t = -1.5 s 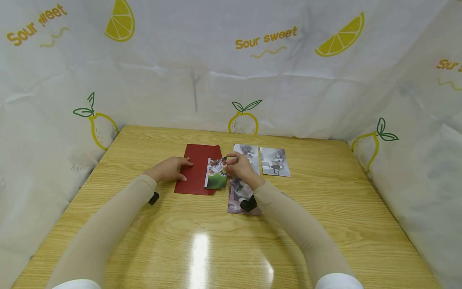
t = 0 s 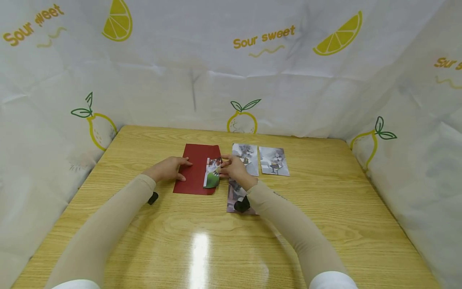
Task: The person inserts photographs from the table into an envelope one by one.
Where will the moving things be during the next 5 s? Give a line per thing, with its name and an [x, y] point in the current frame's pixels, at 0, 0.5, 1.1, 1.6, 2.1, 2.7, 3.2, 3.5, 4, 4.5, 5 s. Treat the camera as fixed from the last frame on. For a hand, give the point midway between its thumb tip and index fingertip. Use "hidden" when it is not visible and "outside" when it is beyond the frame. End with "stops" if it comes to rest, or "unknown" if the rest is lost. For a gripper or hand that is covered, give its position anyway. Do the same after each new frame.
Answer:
right hand: [224, 163] [225, 163] [223, 165] [221, 165] [220, 165] [219, 166] [215, 167] stops

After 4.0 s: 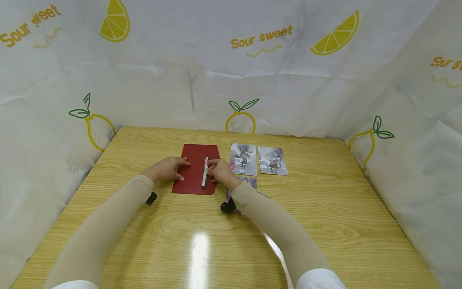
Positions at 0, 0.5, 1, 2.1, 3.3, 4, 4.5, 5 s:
pink-toned cat photograph: [230, 195] [230, 195] [230, 195] [230, 195] [230, 195] [239, 194] stops
right hand: [212, 168] [212, 168] [212, 169] [255, 160] [262, 182] stops

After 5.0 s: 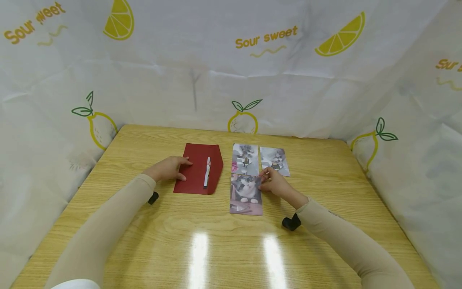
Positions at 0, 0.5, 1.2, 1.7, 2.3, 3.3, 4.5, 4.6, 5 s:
pink-toned cat photograph: [246, 193] [249, 188] [251, 170] [243, 166] [226, 167] [222, 171] stops
right hand: [265, 183] [268, 174] [275, 158] [266, 156] [248, 156] [242, 158] [245, 156] [245, 157] [242, 158]

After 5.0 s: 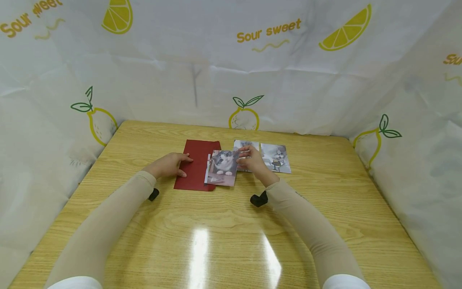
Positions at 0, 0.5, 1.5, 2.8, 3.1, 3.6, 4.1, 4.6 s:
pink-toned cat photograph: [222, 168] [221, 169] [219, 170] [218, 172] [218, 172] [216, 170] stops
right hand: [243, 155] [241, 157] [239, 159] [234, 159] [234, 163] [232, 160] [227, 159] [225, 159]

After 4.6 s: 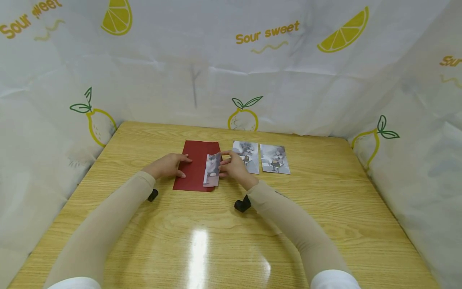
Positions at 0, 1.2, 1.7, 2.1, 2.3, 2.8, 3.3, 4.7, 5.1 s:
right hand: [224, 160] [221, 161] [219, 161] [219, 161] [218, 161] [216, 163] [216, 163] [214, 167] [214, 167]

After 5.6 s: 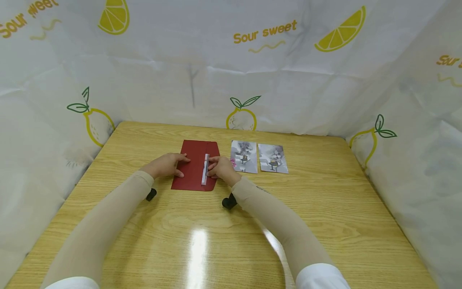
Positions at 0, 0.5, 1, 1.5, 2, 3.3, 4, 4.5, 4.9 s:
right hand: [211, 167] [211, 167] [212, 166] [237, 151] [283, 148] [290, 164] [288, 167] [292, 164] [295, 162]

